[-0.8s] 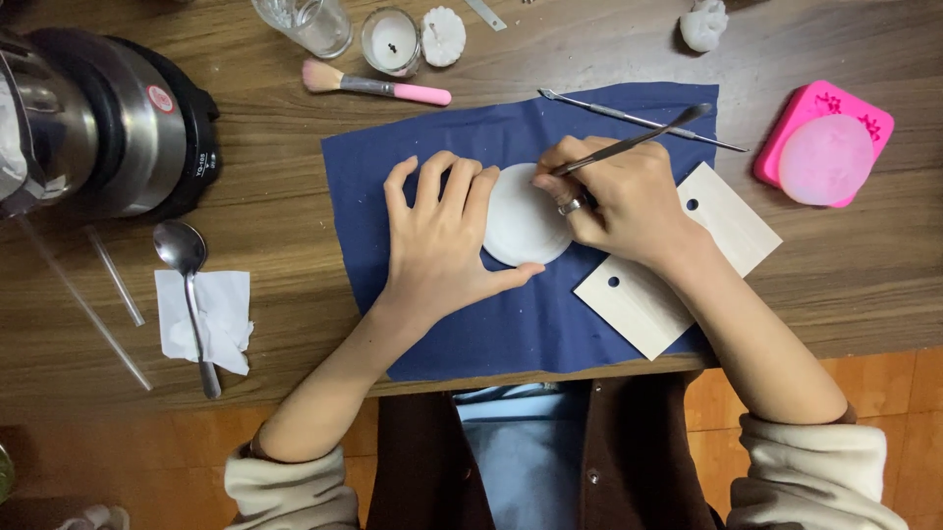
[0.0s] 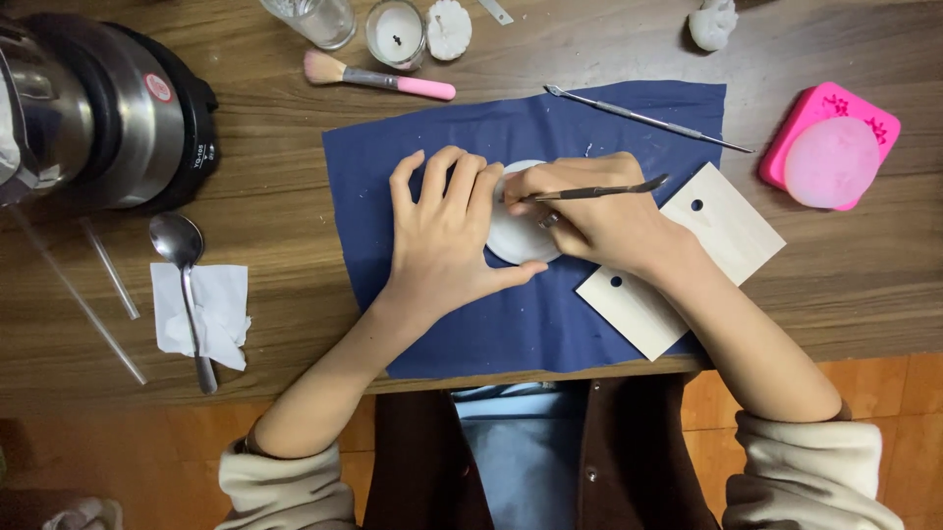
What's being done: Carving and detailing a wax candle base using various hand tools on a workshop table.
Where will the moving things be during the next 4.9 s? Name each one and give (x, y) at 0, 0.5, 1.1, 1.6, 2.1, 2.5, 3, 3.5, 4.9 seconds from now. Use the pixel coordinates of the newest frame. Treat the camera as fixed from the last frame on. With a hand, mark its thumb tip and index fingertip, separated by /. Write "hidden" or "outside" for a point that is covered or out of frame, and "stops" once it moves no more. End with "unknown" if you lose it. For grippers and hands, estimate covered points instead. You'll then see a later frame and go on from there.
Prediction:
dark metal carving tool with a spoon-shaped end: (586, 193) (594, 162) (634, 165) (649, 197) (659, 218) (648, 229) (627, 252) (608, 271) (597, 268)
right hand: (564, 201)/(517, 203) (589, 193)/(537, 185) (578, 179)/(562, 183) (576, 183)/(574, 195) (586, 196)/(583, 207) (575, 211)/(582, 217) (596, 223)/(575, 230) (587, 227)/(576, 239) (570, 235)/(567, 249)

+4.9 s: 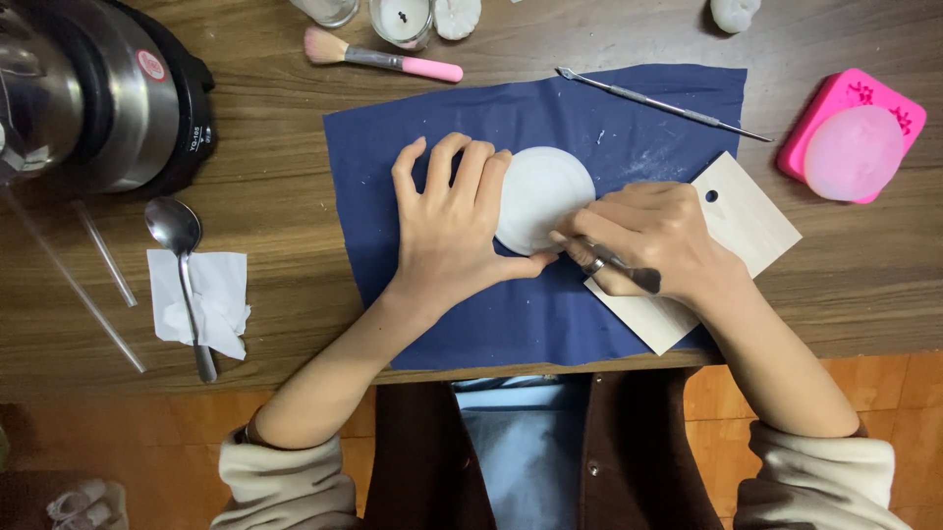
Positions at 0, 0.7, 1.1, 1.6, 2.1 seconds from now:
dark metal carving tool with a spoon-shaped end: (609, 259) (676, 97) (726, 147) (649, 154) (655, 148)
left hand: (555, 251)/(499, 166) (557, 246)/(501, 161) (569, 256)/(499, 138) (571, 242)/(501, 158) (573, 239)/(498, 161)
right hand: (581, 224)/(577, 239) (609, 154)/(620, 185) (599, 140)/(586, 143) (548, 161)/(541, 171) (571, 158)/(552, 168)

